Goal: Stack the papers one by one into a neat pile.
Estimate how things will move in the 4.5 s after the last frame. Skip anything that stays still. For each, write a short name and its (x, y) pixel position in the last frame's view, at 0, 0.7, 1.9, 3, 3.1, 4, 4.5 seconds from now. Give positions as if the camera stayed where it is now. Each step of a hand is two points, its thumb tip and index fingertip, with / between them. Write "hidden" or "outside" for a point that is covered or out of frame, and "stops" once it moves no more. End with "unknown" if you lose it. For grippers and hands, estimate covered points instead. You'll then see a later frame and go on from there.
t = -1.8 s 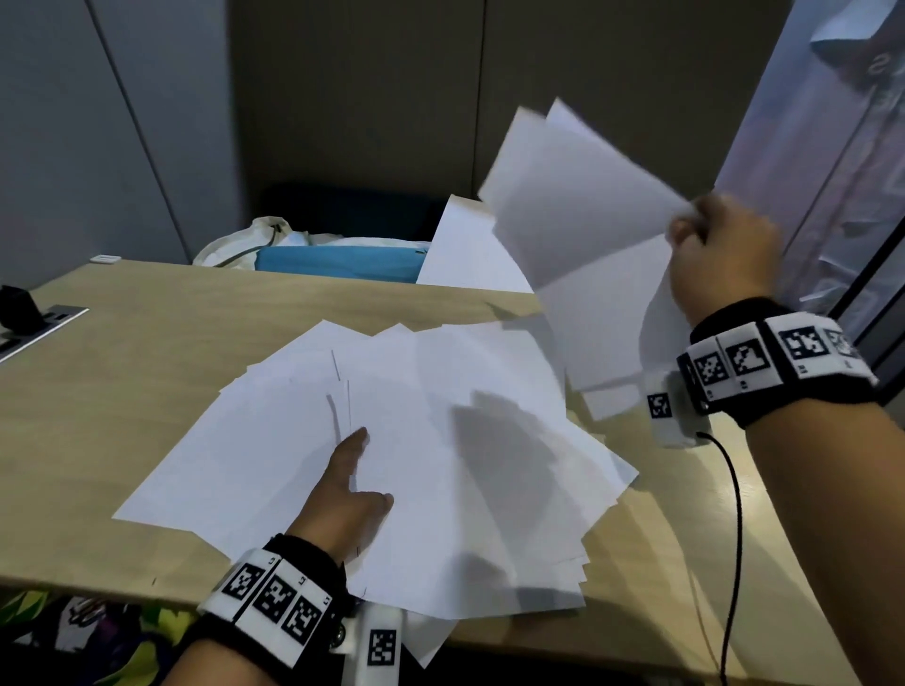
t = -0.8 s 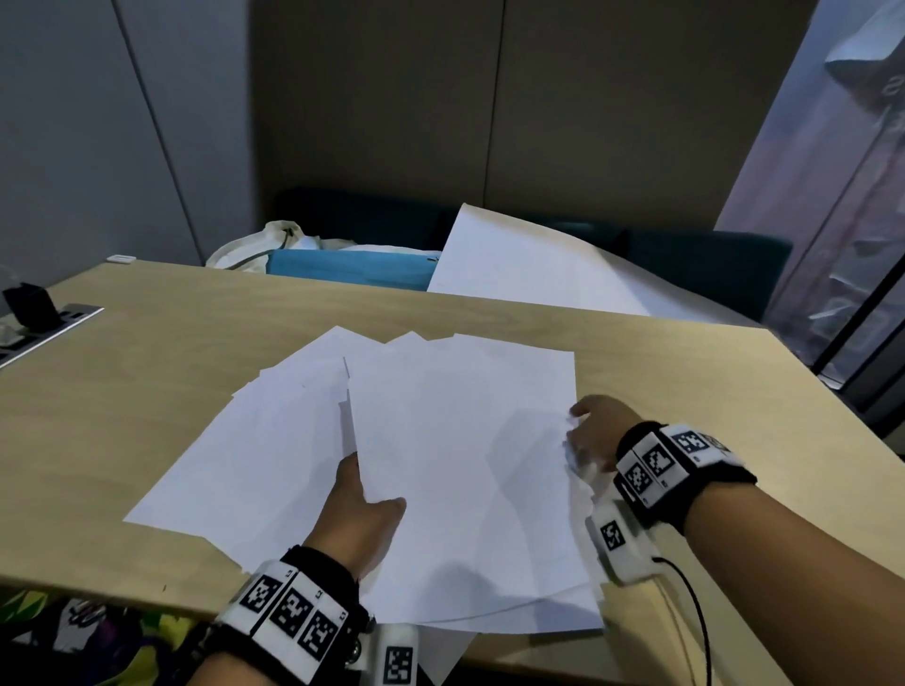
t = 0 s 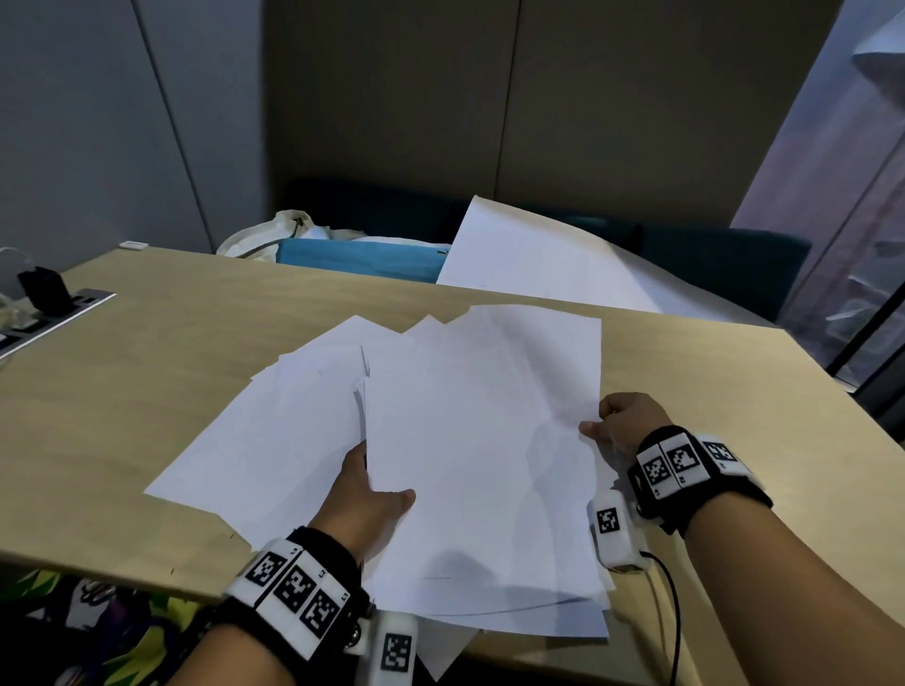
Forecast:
pile of white paper sheets: (481, 474) (476, 483) (465, 528) (477, 476) (463, 474) (486, 475) (485, 470)
few white paper sheets: hidden (606, 359) (531, 301) hidden hidden hidden hidden
left hand: (412, 495)/(393, 446) (416, 496)/(411, 461) (399, 431)/(422, 459) (413, 461)/(404, 479) (411, 473)/(385, 450) (414, 494)/(408, 455) (407, 492)/(403, 455)
right hand: (591, 434)/(612, 431) (684, 360)/(681, 367) (627, 326)/(635, 298) (573, 454)/(561, 445) (555, 456)/(548, 440) (635, 448)/(674, 435) (636, 432)/(662, 425)

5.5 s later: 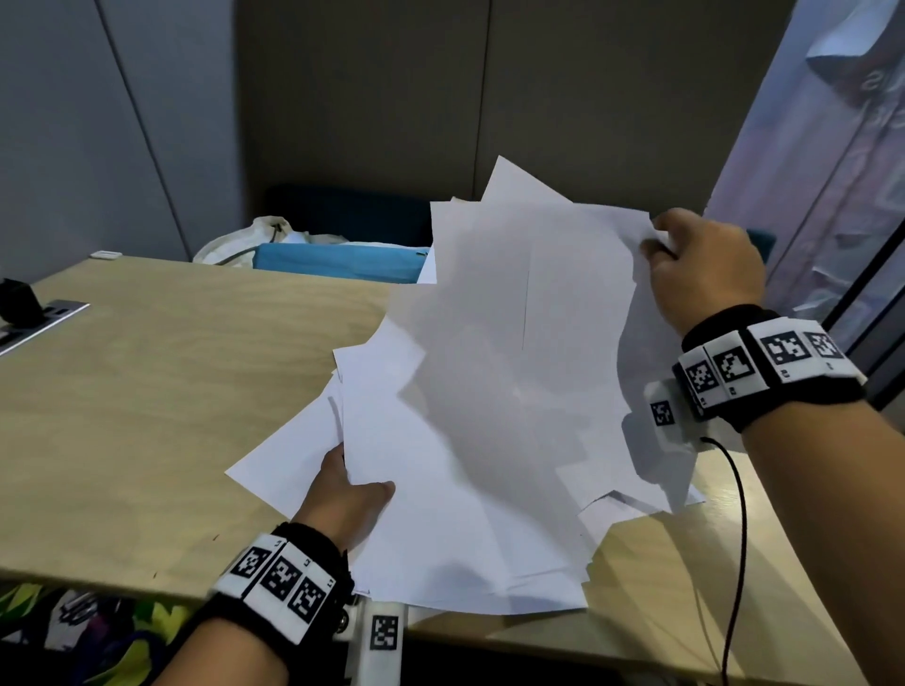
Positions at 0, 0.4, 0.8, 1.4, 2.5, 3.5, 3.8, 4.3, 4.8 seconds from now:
pile of white paper sheets: (445, 481) (456, 469) (458, 517) (458, 470) (437, 482) (421, 475) (415, 477) (417, 459) (432, 469)
fanned bunch of white sheets: (552, 325) (595, 227) (525, 276) hidden hidden hidden hidden hidden hidden
left hand: (391, 486)/(381, 454) (390, 486)/(339, 418) (353, 417)/(398, 448) (368, 441)/(385, 454) (367, 456)/(382, 476) (399, 449)/(405, 478) (380, 443)/(368, 490) (382, 478)/(386, 463) (368, 451)/(373, 452)
right hand: (652, 232)/(656, 219) (708, 162)/(714, 146) (663, 261)/(658, 255) (578, 480)/(571, 425) (539, 317)/(518, 308) (469, 515)/(454, 464) (489, 495)/(467, 500) (429, 476)/(441, 449) (526, 418)/(536, 430)

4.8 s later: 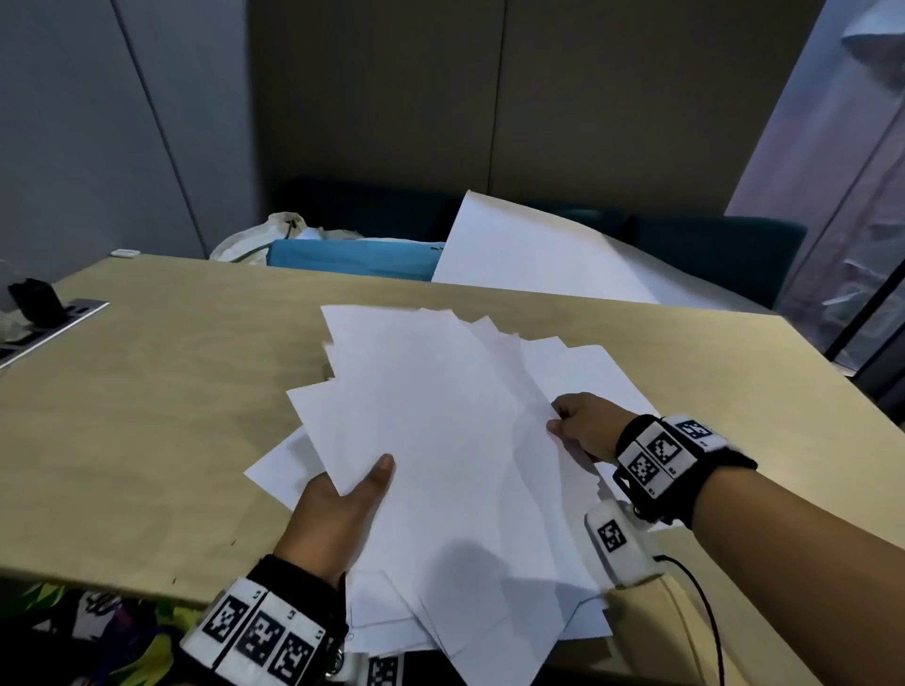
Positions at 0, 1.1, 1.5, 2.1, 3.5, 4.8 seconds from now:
pile of white paper sheets: (452, 474) (463, 482) (469, 479) (470, 476) (436, 535) (451, 448)
few white paper sheets: hidden hidden hidden (598, 384) (498, 370) hidden
left hand: (388, 456)/(393, 457) (367, 442)/(361, 461) (404, 512)/(377, 465) (401, 510)/(379, 479) (398, 504)/(378, 477) (382, 488)/(364, 419)
right hand: (549, 421)/(560, 434) (544, 452)/(547, 450) (613, 444)/(654, 435) (617, 446)/(640, 425) (618, 365)/(607, 354) (579, 417)/(604, 399)

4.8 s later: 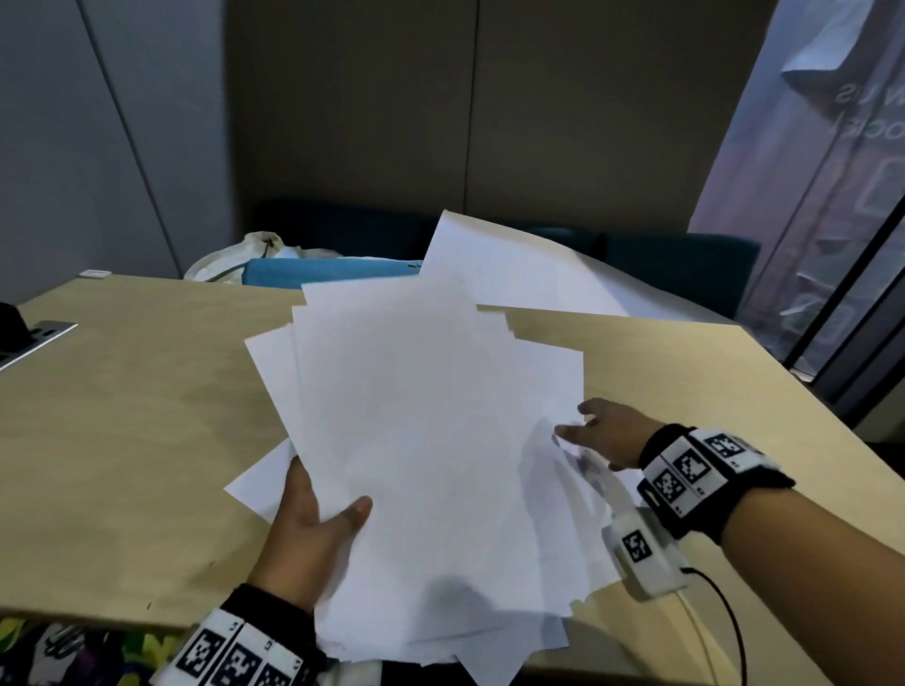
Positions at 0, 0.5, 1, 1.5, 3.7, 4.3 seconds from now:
pile of white paper sheets: (431, 460) (430, 429) (431, 495) (435, 510) (408, 486) (395, 498)
left hand: (363, 502)/(344, 433) (357, 468)/(351, 414) (346, 477)/(340, 456) (360, 475)/(333, 461) (338, 514)/(331, 465) (340, 512)/(322, 464)
right hand: (554, 425)/(577, 408) (540, 396)/(523, 400) (529, 426)/(533, 458) (530, 488)/(550, 514) (518, 415)/(541, 413) (542, 281)/(543, 263)

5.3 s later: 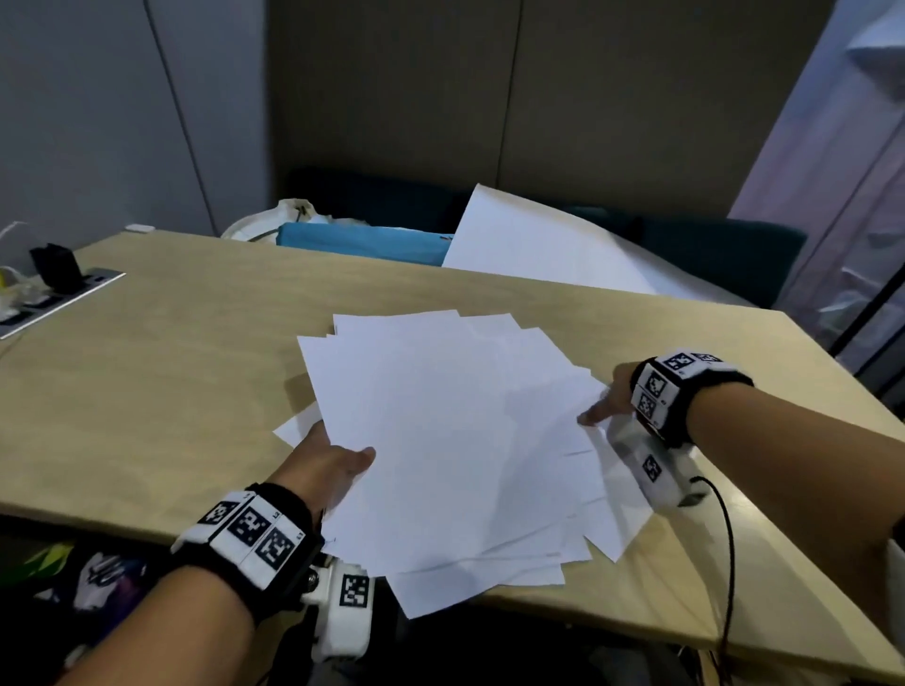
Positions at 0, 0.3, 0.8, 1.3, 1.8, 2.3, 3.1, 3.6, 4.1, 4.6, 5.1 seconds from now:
pile of white paper sheets: (452, 446) (450, 447) (446, 444) (437, 455) (446, 453) (445, 512) (449, 457) (451, 459) (447, 462) (449, 465) (437, 454)
few white paper sheets: hidden hidden (554, 361) (537, 349) (547, 221) (465, 314) hidden hidden hidden hidden hidden
left hand: (366, 461)/(363, 418) (365, 458)/(361, 417) (366, 456)/(362, 415) (368, 458)/(368, 419) (371, 457)/(362, 420) (348, 397)/(352, 406) (364, 409)/(358, 405) (365, 413)/(373, 411) (376, 417)/(384, 426) (391, 419)/(328, 390) (365, 459)/(354, 404)
right hand: (573, 423)/(625, 412) (580, 428)/(614, 413) (564, 382)/(598, 357) (577, 306)/(578, 314) (606, 156)/(602, 148) (565, 279)/(562, 266) (560, 392)/(527, 358) (505, 384)/(502, 370) (515, 370)/(512, 377) (511, 388)/(511, 382) (540, 378)/(571, 390)

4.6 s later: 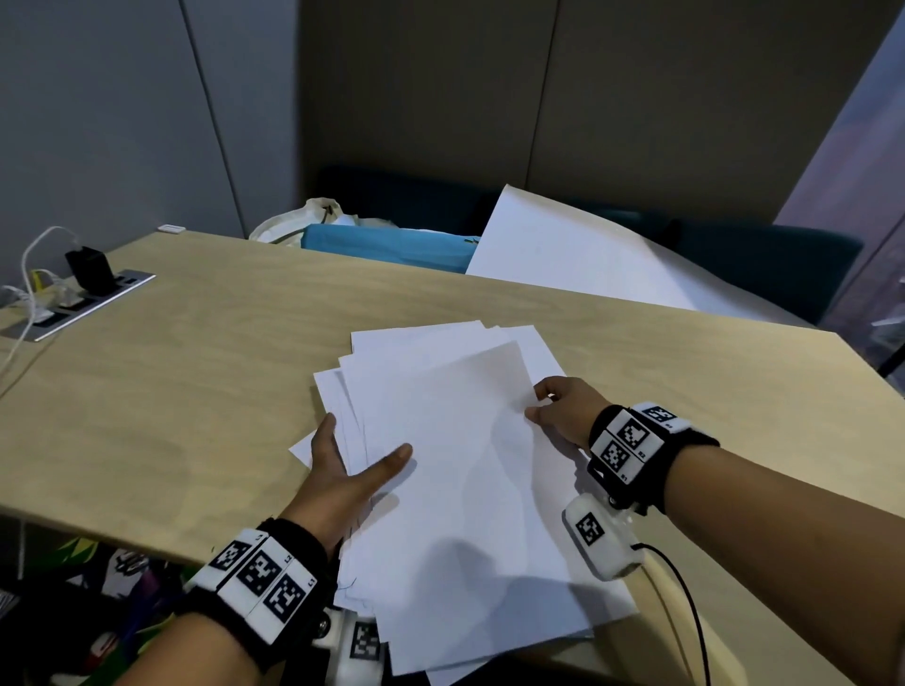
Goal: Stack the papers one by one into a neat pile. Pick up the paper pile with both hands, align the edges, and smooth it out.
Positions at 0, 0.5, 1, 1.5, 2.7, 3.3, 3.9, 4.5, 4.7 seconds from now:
pile of white paper sheets: (467, 495) (454, 484) (359, 364) (470, 434) (481, 528) (490, 467) (514, 392) (606, 250) (609, 228)
few white paper sheets: hidden hidden (546, 436) (643, 431) (517, 318) hidden hidden hidden hidden
left hand: (407, 447)/(345, 409) (379, 486)/(370, 427) (301, 377)/(278, 333) (410, 419)/(393, 375) (418, 439)/(394, 415) (382, 424)/(388, 431) (452, 381)/(459, 317) (503, 289)/(492, 239) (501, 279)/(492, 230)
right hand: (535, 413)/(535, 407) (566, 402)/(598, 416) (594, 447)/(628, 426) (657, 424)/(720, 442) (618, 277)/(623, 264) (595, 391)/(594, 389) (566, 400)/(588, 401) (671, 305)/(695, 277) (682, 301)/(711, 269)

